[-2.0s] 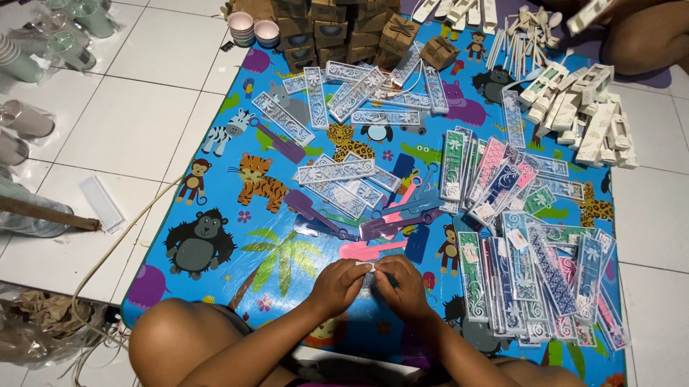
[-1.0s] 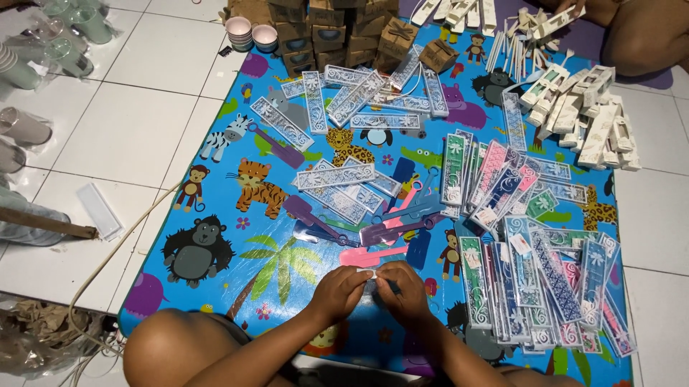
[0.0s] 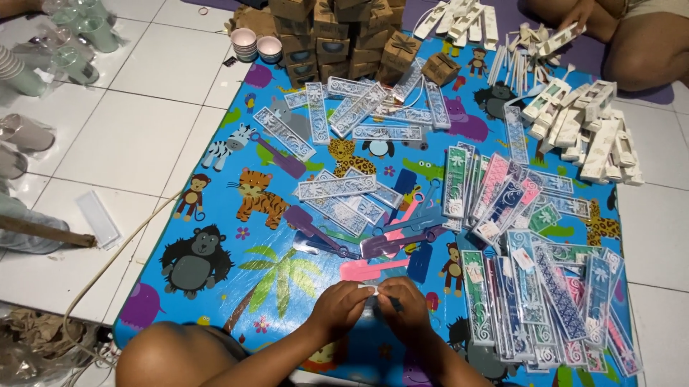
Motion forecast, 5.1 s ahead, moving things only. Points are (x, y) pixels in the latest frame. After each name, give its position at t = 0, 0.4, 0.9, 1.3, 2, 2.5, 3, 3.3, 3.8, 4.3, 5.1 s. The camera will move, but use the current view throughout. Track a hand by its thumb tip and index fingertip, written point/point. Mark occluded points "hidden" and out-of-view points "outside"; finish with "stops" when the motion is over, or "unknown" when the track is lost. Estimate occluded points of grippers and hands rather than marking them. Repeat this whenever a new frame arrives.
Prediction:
left hand: (361, 299)/(370, 290) (360, 301)/(369, 291) (361, 303)/(370, 297) (360, 302)/(371, 296) (360, 308)/(363, 312) (364, 301)/(377, 294) (363, 290)/(362, 269) (364, 300)/(357, 284) (369, 331)/(359, 319) stops
right hand: (384, 294)/(382, 294) (378, 297)/(379, 292) (381, 297)/(382, 296) (382, 297)/(385, 295) (382, 301)/(383, 299) (382, 300)/(385, 296) (382, 287)/(385, 265) (368, 317)/(369, 308) (366, 316)/(370, 313) (367, 315)/(372, 316) (367, 316)/(378, 322)

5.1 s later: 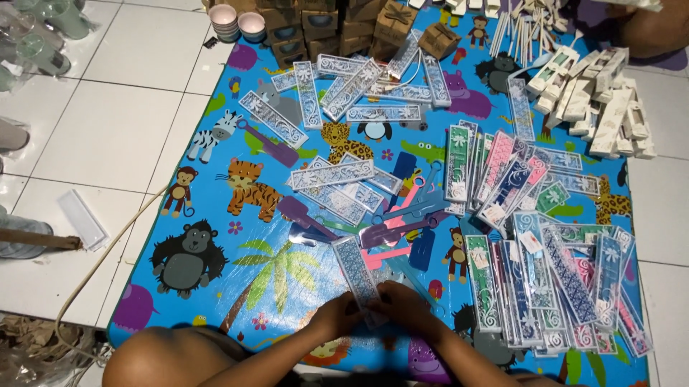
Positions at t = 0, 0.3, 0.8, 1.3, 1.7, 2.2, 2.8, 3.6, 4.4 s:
clear patterned box with blue comb: (358, 279) (371, 252) (380, 236) (368, 245) (370, 245) (370, 247) stops
left hand: (368, 312)/(363, 308) (356, 286)/(355, 286) (359, 290)/(360, 279) (358, 287)/(358, 281) (359, 286)/(358, 280) (359, 288)/(359, 283) stops
right hand: (369, 301)/(380, 307) (372, 293)/(381, 297) (385, 273)/(384, 273) (369, 288)/(367, 282) (373, 286)/(372, 284) (371, 286)/(371, 285) (368, 289)/(368, 286) stops

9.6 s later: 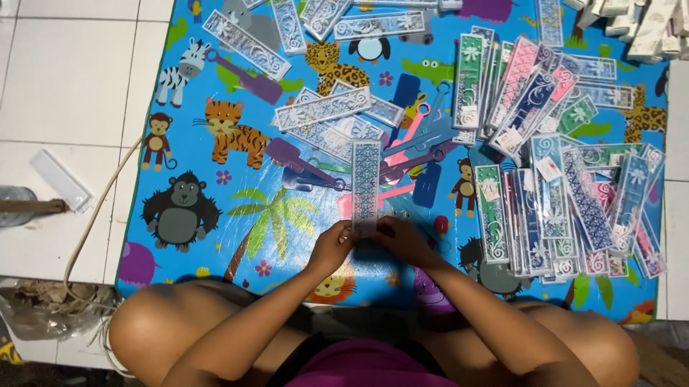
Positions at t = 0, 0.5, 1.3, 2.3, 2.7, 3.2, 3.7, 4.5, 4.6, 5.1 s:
clear patterned box with blue comb: (366, 189) (363, 189) (361, 186) (380, 209) (375, 191) (503, 116) (525, 114) (512, 112) stops
left hand: (357, 233)/(356, 225) (355, 238)/(354, 226) (358, 236)/(347, 205) (367, 238)/(375, 240) (363, 230)/(371, 232) (363, 228)/(369, 225) (363, 229)/(371, 225) (365, 234)/(371, 231) (365, 235)/(370, 231) (368, 230)/(372, 225)
right hand: (369, 235)/(372, 230) (368, 234)/(372, 231) (359, 236)/(364, 229) (378, 222)/(369, 215) (380, 214)/(379, 203) (495, 146)/(517, 133) (523, 153)/(532, 148) (508, 158)/(521, 149) (511, 159)/(527, 151) (423, 198)/(424, 195)

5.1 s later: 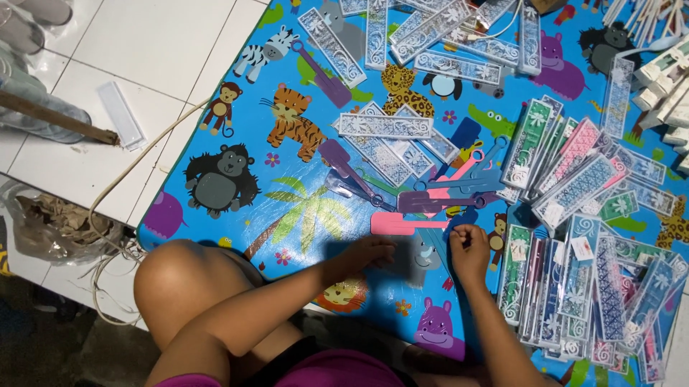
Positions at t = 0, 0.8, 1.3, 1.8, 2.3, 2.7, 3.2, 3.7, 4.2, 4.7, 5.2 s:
empty clear box with white floral pattern: (385, 126) (385, 126) (377, 119) (394, 190) (385, 222) (382, 230) (387, 240) (392, 245) stops
left hand: (393, 248)/(397, 245) (386, 224)/(392, 220) (384, 221)/(388, 217) (383, 224)/(390, 220) (395, 246)/(398, 215) (394, 248)/(399, 220) (393, 250)/(400, 219) (394, 260)/(402, 225) (392, 259)/(399, 225) (385, 262)/(398, 225) (387, 265)/(399, 229)
right hand: (455, 234)/(457, 232) (424, 205)/(429, 197) (387, 134)/(403, 109) (439, 213)/(440, 203) (420, 245)/(417, 245) (426, 243)/(419, 249) (432, 240)/(424, 238) (430, 237)/(426, 229) (427, 238)/(426, 230) (429, 241)/(423, 237) (427, 240)/(423, 236)

